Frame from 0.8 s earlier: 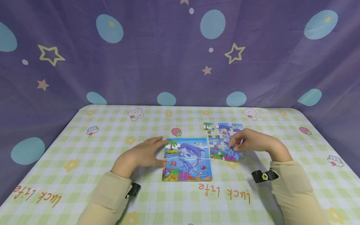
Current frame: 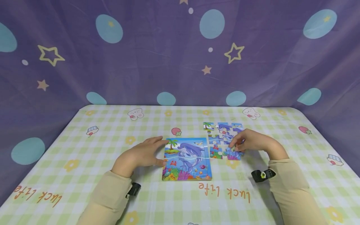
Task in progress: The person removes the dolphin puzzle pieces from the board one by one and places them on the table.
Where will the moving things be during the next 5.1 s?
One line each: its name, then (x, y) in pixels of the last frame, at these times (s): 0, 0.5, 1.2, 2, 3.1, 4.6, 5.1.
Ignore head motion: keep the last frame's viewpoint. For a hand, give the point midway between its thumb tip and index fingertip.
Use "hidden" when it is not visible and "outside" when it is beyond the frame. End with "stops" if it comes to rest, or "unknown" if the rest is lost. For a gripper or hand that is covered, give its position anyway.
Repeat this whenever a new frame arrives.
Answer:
blue corner puzzle piece with red fish: (202, 170) (202, 170) (202, 170) (201, 171) (200, 169) (237, 144) (247, 146)
right hand: (228, 150) (224, 140) (212, 138) (196, 162) (197, 164) (231, 140) (241, 140)

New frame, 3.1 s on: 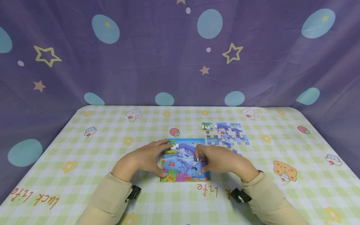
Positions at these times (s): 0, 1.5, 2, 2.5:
blue corner puzzle piece with red fish: (198, 169) (235, 145) (245, 146) (247, 154)
right hand: (195, 165) (230, 141) (239, 140) (241, 147)

